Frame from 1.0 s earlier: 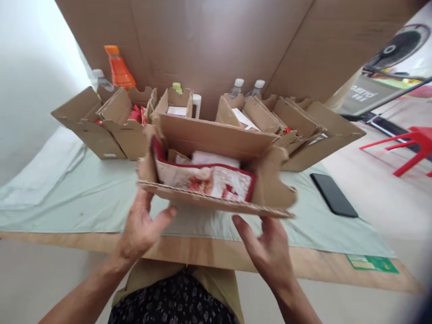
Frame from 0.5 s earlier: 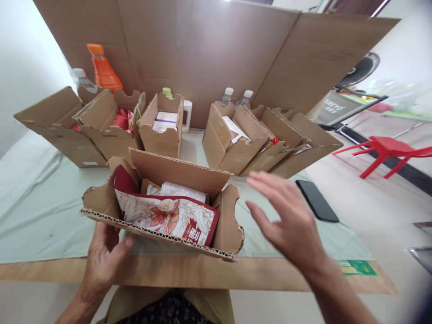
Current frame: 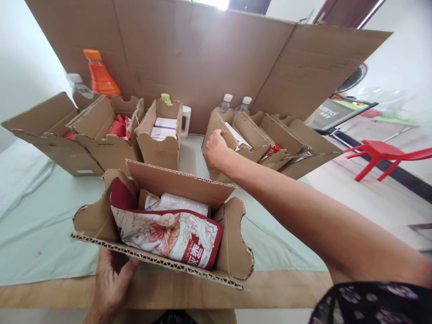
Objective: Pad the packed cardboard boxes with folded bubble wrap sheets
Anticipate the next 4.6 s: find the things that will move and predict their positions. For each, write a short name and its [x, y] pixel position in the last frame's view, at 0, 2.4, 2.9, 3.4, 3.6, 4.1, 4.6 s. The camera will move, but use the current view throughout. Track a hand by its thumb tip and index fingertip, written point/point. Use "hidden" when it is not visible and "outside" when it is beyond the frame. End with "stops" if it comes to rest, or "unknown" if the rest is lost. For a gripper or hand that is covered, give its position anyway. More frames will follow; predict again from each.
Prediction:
cardboard box with red-and-white pouch: [169, 225] [219, 183] [207, 170] [202, 150] [203, 149] [203, 147] [205, 134]
left hand: [135, 247]/[122, 249] [190, 178]/[184, 161] [176, 184]/[180, 162] unknown
right hand: [200, 161]/[204, 157] [229, 229]/[236, 216] [211, 206]/[219, 198] [208, 174]/[214, 176] [211, 174]/[215, 173] [209, 180]/[213, 173] [171, 147]/[165, 138]

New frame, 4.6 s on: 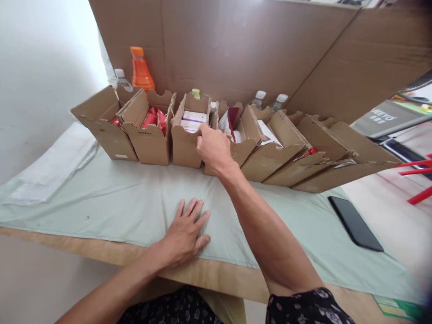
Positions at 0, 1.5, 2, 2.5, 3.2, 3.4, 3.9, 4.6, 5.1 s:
cardboard box with purple-and-white packs: [191, 131] [241, 183] [234, 186] stops
clear bubble wrap sheet: [57, 160] [57, 160] [59, 152] [61, 145] [180, 236] [200, 253] [225, 250] [225, 251] [236, 280]
left hand: [206, 234]/[210, 215] [144, 204]/[143, 185] [44, 181]/[45, 182] [73, 177]/[76, 178] [213, 269]/[214, 270] [239, 294]/[240, 260] [211, 266]/[224, 252] [204, 265]/[214, 256] [192, 251]/[192, 254]
right hand: [202, 141]/[196, 133] [245, 227]/[249, 221] [244, 227]/[247, 220] [245, 225]/[249, 221] [248, 277]/[246, 246] [240, 267]/[242, 242] [253, 260]/[248, 242] [260, 249]/[255, 245] [281, 273]/[278, 272]

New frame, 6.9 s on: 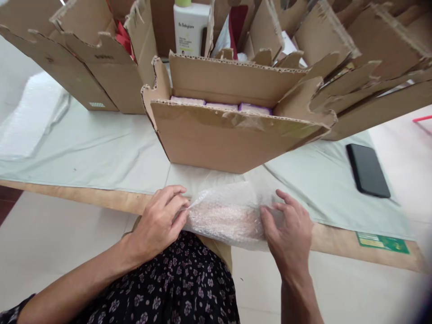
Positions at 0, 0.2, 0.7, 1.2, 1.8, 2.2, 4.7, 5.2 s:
clear bubble wrap sheet: [223, 214] [221, 203] [210, 202] [208, 206] [206, 208] [213, 209] [226, 103] [227, 104]
left hand: [181, 204]/[186, 208] [167, 186]/[172, 180] [176, 192]/[190, 185] [189, 207]/[195, 185] [160, 239]/[184, 214] [161, 208]/[166, 211] [179, 99]/[145, 102] unknown
right hand: [264, 208]/[269, 209] [262, 213]/[269, 213] [250, 196]/[263, 186] [233, 204]/[238, 185] [247, 237]/[233, 225] [260, 227]/[256, 226] unknown

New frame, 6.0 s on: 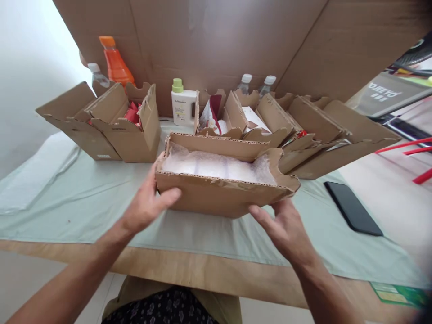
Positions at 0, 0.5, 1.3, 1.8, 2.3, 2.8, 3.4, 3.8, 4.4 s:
cardboard box with purple-and-white packs: [219, 180] [202, 230] [181, 182] [182, 169] [167, 142] [177, 133] [174, 110] stops
cardboard box with red snack bags: [128, 124] [128, 124] [128, 124] [128, 124] [128, 124] [128, 124] [128, 124] [128, 124] [129, 145]
clear bubble wrap sheet: [216, 166] [196, 222] [189, 172] [181, 166] [168, 130] [179, 117] [177, 108] stops
left hand: [173, 186]/[163, 155] [144, 259]/[130, 214] [142, 154]/[140, 135] [156, 203]/[156, 177] [141, 155]/[155, 144] [165, 161]/[167, 152] [173, 183]/[168, 165] [149, 205]/[157, 189] [121, 156]/[119, 161]
right hand: [250, 203]/[254, 187] [240, 259]/[250, 217] [209, 244]/[219, 213] [195, 216]/[196, 205] [182, 192]/[191, 164] [188, 197]/[186, 177] [183, 198]/[175, 198] [182, 198]/[174, 200] [199, 181]/[194, 181]

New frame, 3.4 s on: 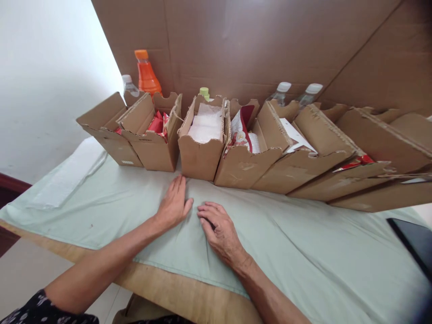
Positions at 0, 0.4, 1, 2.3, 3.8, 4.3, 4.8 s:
cardboard box with red snack bags: [153, 131] [153, 131] [152, 162] [232, 200] [245, 193] stops
clear bubble wrap sheet: [70, 173] [70, 173] [70, 173] [70, 173] [70, 173] [58, 168] [145, 319]
left hand: [192, 198]/[188, 177] [167, 222]/[176, 205] [145, 174]/[143, 179] [173, 219]/[173, 194] [77, 197]/[79, 187] [36, 189]/[44, 190] [192, 260]/[188, 263]
right hand: [203, 217]/[193, 216] [201, 217]/[192, 218] [222, 202]/[215, 199] unknown

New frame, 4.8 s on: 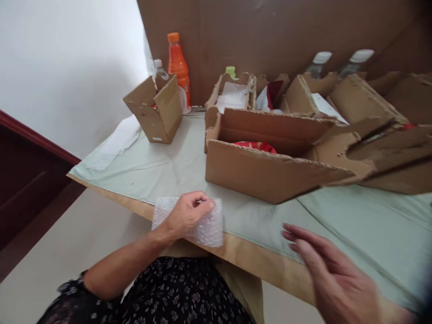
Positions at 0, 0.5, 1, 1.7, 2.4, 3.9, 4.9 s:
clear bubble wrap sheet: [189, 221] [235, 225] [242, 240] [245, 242] [238, 244] [245, 224] [251, 233]
left hand: [218, 202]/[213, 209] [191, 220]/[194, 210] [198, 246]/[204, 226] [194, 238]/[202, 233] [192, 214]/[196, 214] [200, 203]/[205, 199] [193, 208]/[201, 215]
right hand: [288, 243]/[282, 231] [279, 233]/[286, 218] [294, 250]/[300, 243] [294, 269]/[297, 241] [300, 268]/[288, 252] [302, 234]/[317, 227] [317, 256]/[307, 263]

